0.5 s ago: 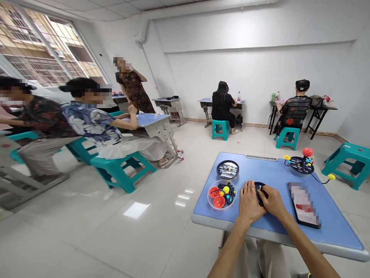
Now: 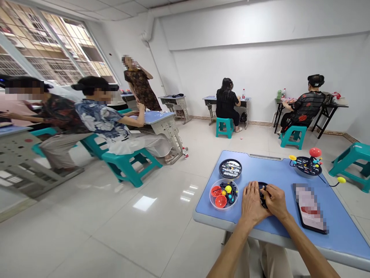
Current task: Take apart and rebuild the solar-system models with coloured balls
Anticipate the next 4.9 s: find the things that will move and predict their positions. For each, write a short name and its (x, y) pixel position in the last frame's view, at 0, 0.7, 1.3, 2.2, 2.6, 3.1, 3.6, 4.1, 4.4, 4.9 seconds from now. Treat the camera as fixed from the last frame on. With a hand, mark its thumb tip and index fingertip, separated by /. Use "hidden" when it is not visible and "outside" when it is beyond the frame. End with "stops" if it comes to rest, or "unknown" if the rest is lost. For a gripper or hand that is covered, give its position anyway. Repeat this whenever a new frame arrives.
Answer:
black round planet-printed lid: (262, 195) (267, 196) (221, 207) (228, 190) (232, 194) (237, 194) (235, 195) (237, 197) (236, 196) (246, 194)
short black rod: hidden (270, 170) (243, 187) hidden hidden hidden hidden hidden hidden hidden
left hand: (271, 208)/(258, 182) (278, 216)/(258, 182) (228, 221)/(214, 188) (232, 197)/(224, 175) (235, 200)/(227, 177) (242, 202)/(232, 179) (240, 205)/(233, 181) (242, 211)/(234, 181) (241, 210)/(235, 182) (251, 206)/(243, 181)
right hand: (263, 188)/(264, 198) (268, 169)/(272, 178) (240, 182)/(241, 181) (238, 184)/(235, 183) (241, 188)/(241, 183) (244, 188)/(242, 187) (242, 190)/(241, 188) (244, 189)/(241, 190) (244, 189)/(240, 189) (253, 187)/(249, 186)

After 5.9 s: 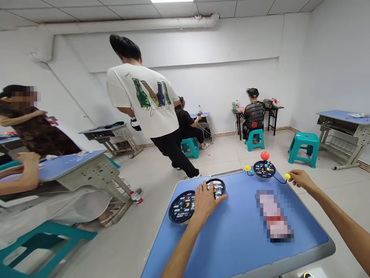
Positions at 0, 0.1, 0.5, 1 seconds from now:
assembled solar-system model: (264, 168) (264, 168) (265, 169) (254, 179)
left hand: (225, 194)/(212, 183) (224, 194)/(212, 183) (224, 197)/(211, 183) (209, 208)/(198, 189)
right hand: (288, 174)/(286, 178) (279, 168)/(278, 171) (272, 168)/(273, 173) (268, 176)/(269, 182)

